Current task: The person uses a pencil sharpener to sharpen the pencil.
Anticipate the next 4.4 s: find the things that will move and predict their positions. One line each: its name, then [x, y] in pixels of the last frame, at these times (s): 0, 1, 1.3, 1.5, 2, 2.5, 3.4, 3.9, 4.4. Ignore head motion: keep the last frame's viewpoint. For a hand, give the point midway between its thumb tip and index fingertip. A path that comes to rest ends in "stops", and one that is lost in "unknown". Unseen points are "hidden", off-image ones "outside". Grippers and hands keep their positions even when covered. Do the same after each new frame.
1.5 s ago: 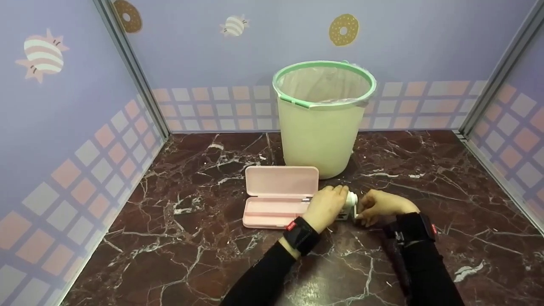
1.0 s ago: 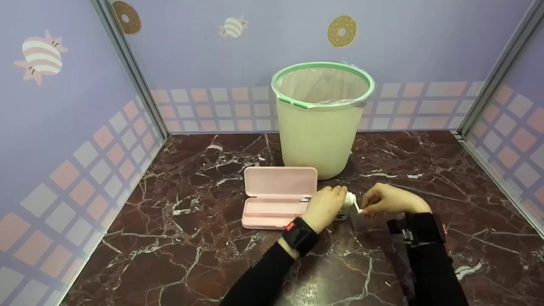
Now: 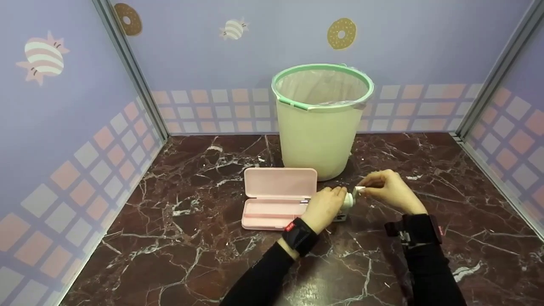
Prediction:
right hand: [354, 186] [351, 183] [350, 198] [351, 206] [357, 216] [358, 211] [353, 180] [351, 191] [356, 214]

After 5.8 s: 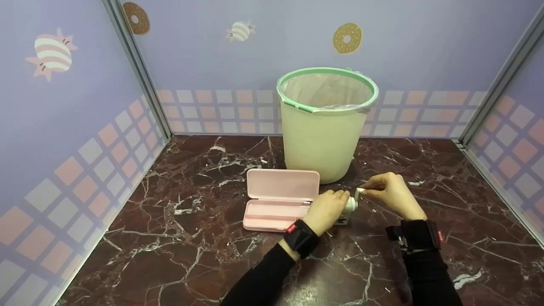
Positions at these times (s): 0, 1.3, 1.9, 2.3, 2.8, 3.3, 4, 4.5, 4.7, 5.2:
dark pencil: [307, 202] [307, 202] [307, 202] [312, 202] [319, 202] [320, 202] [319, 202] [293, 194] [288, 193] [277, 194]
left hand: [341, 194] [341, 194] [342, 196] [338, 197] [313, 197] [318, 200] [315, 201] [286, 194] [280, 193] [267, 195]
right hand: [358, 189] [353, 209] [357, 218] [355, 217] [341, 193] [329, 200] stops

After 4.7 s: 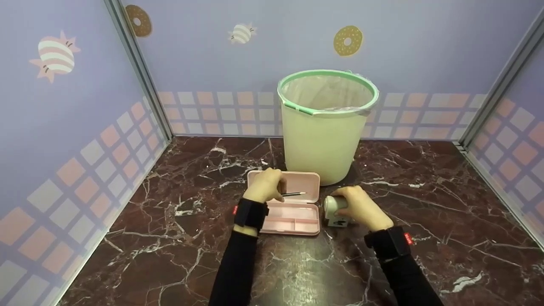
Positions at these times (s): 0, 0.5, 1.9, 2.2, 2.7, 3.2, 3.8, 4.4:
dark pencil: [288, 195] [277, 196] [276, 215] [276, 216] [268, 216] stops
left hand: [280, 195] [268, 196] [265, 209] [265, 209] [268, 204] [276, 198] [247, 192] [245, 189]
right hand: [331, 203] [330, 203] [331, 203] [330, 202] [330, 203] [331, 202] [331, 202] [320, 200]

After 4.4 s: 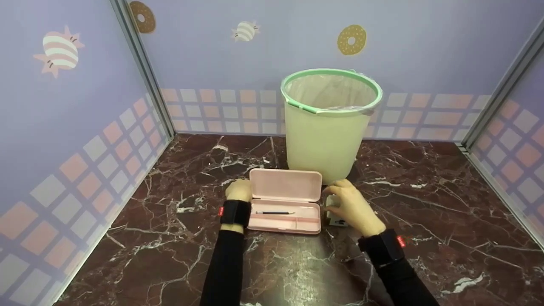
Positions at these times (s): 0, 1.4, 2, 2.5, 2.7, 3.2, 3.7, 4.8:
white hand-crank pencil sharpener: [335, 210] [342, 208] [338, 209] [338, 209] [338, 209] [336, 202] [342, 193] [336, 204]
pink pencil case: [286, 201] [267, 202] stops
left hand: [246, 187] [230, 186] [312, 192] [327, 202] [327, 203] [332, 196] [334, 195] [327, 200]
right hand: [322, 199] [302, 214] [331, 199] [335, 203] [335, 204] [337, 199] [342, 191] [335, 196]

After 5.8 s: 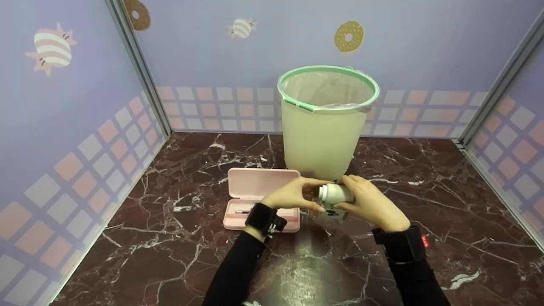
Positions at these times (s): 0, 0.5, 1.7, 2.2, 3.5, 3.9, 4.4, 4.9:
white hand-crank pencil sharpener: [334, 200] [333, 191] [326, 187] [311, 176] [314, 180] [315, 182] stops
clear plastic shavings drawer: hidden hidden [347, 192] [349, 186] [360, 167] [369, 139] [371, 96] [369, 86]
left hand: [325, 194] [328, 192] [322, 188] [308, 178] [308, 182] [310, 183] stops
right hand: [333, 192] [330, 185] [331, 193] [350, 186] [365, 165] [374, 139] [376, 95] [372, 83]

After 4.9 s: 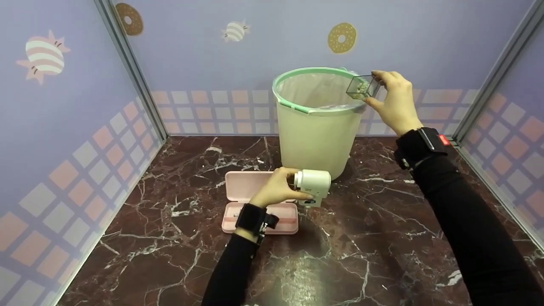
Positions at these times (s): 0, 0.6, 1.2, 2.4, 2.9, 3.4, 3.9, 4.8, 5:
clear plastic shavings drawer: [363, 87] [361, 87] [358, 76] [361, 81] [381, 79] [371, 123] [349, 168] [335, 190] [335, 191]
right hand: [366, 84] [360, 81] [355, 77] [363, 76] [384, 81] [374, 125] [353, 166] [338, 186] [334, 187]

